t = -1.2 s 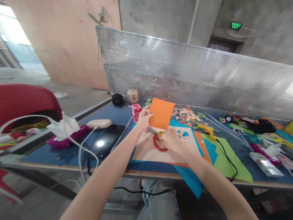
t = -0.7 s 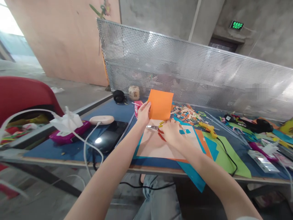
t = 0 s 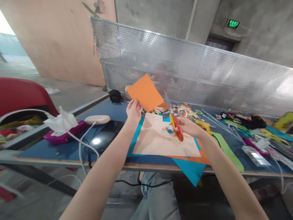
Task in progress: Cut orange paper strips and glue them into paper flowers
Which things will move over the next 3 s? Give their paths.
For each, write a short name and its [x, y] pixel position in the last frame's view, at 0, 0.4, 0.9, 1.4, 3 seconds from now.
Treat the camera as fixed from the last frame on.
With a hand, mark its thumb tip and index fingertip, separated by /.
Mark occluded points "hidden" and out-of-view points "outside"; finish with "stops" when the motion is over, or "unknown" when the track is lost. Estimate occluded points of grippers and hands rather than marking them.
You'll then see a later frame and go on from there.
orange paper sheet: [146, 93] [154, 98] [170, 106] [154, 101] [152, 97]
red and yellow scissors: [174, 120] [179, 111] [189, 113] [177, 125] [179, 119]
left hand: [137, 99]/[135, 101] [148, 101]/[144, 105] [159, 108]/[157, 108] [148, 101]/[148, 101] [157, 108]/[155, 108]
right hand: [174, 130]/[173, 126] [179, 108]/[176, 114] [177, 115]/[182, 115] [174, 128]/[178, 131] [171, 120]/[176, 123]

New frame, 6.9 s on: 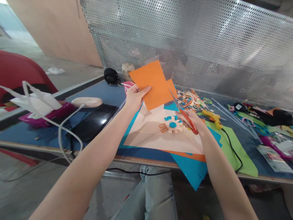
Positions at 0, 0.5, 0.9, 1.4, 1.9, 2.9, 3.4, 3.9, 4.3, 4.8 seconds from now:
orange paper sheet: [152, 85] [155, 87] [157, 89] [159, 91] [160, 92] [156, 103] [155, 120] stops
red and yellow scissors: [182, 112] [182, 112] [182, 112] [182, 112] [183, 113] [184, 110] [184, 110] [182, 109] [184, 108] [186, 107]
orange paper strip: hidden hidden hidden hidden [179, 95] [169, 105] [169, 103] [167, 100] [167, 104] [173, 110]
left hand: [152, 89]/[150, 84] [154, 91]/[152, 86] [155, 92]/[154, 88] [158, 94]/[157, 90] [159, 95]/[157, 90] [155, 101]/[155, 99] [162, 106]/[167, 99] [169, 98]/[168, 97] [167, 102]/[165, 102] [175, 116]/[174, 110]

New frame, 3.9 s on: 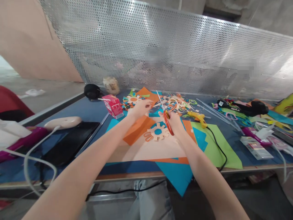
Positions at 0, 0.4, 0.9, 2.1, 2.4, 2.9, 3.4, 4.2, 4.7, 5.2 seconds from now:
red and yellow scissors: [165, 114] [165, 113] [167, 112] [163, 118] [162, 118] [162, 118] [163, 118] [162, 118] [174, 110] [171, 115]
orange paper strip: [149, 108] [147, 112] [154, 117] [138, 102] [138, 103] [137, 103] [138, 103] [138, 103] [139, 105] [139, 107]
left hand: [152, 105]/[152, 104] [148, 110]/[148, 110] [157, 122]/[156, 116] [140, 106]/[140, 106] [140, 105]/[140, 106] [140, 106]/[140, 106] [141, 106]/[140, 107] [141, 107]/[140, 107] stops
right hand: [159, 113]/[166, 120] [155, 115]/[161, 117] [156, 115]/[162, 114] [154, 119]/[161, 122] [153, 119]/[162, 123] [153, 119]/[162, 122] [153, 119]/[163, 123] [154, 119]/[163, 124] [167, 104]/[170, 113] [163, 116]/[170, 120]

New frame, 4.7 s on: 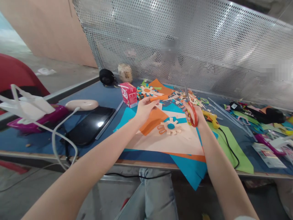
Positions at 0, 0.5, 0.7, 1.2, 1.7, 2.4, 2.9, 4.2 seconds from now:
red and yellow scissors: [190, 108] [186, 112] [182, 113] [177, 114] stops
right hand: [184, 100]/[185, 110] [178, 112]/[183, 116] [174, 116]/[179, 119] [170, 118]/[176, 121] [170, 116]/[175, 121] [169, 118]/[175, 122] stops

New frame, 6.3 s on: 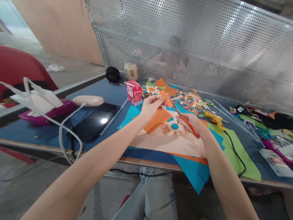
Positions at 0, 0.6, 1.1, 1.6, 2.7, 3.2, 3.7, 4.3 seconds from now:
red and yellow scissors: [181, 116] [182, 116] [182, 116] [182, 117] [196, 106] [199, 104] stops
orange paper strip: [166, 98] [166, 99] [168, 101] [171, 104] [189, 106] [193, 104] [194, 104] [196, 104]
left hand: [167, 98]/[164, 100] [168, 98]/[164, 101] [169, 100]/[165, 102] [170, 103]/[168, 105] [167, 116]/[166, 110] [175, 114]/[176, 115] [183, 116]/[180, 118] [179, 114]/[179, 116]
right hand: [175, 116]/[180, 123] [174, 116]/[180, 123] [174, 116]/[179, 123] [174, 115]/[181, 122] [188, 107]/[191, 108] [193, 107]/[195, 107] [196, 108]/[198, 107] [198, 107]/[199, 106]

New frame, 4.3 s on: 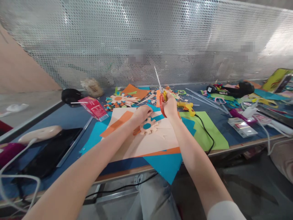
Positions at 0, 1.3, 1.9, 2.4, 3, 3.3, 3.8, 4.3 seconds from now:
red and yellow scissors: [163, 97] [167, 93] [149, 107] [161, 110] [157, 113] [159, 113] stops
orange paper strip: [158, 99] [158, 95] [139, 109] [134, 109] [137, 111] stops
yellow glue gun: [187, 107] [187, 107] [187, 107] [187, 107] [187, 107] [187, 107] [184, 104] [188, 93]
left hand: [152, 112]/[153, 114] [152, 110]/[151, 110] [140, 110]/[140, 110] [135, 111]/[135, 111] [138, 112]/[136, 114] [138, 113]/[137, 113] [137, 111]/[139, 111] [137, 111]/[139, 111]
right hand: [161, 101]/[162, 100] [155, 97]/[161, 96] [143, 114]/[149, 109] [160, 112]/[162, 109] [159, 112]/[153, 110] [152, 113]/[149, 110] [184, 107]/[192, 106] [184, 100]/[196, 95]

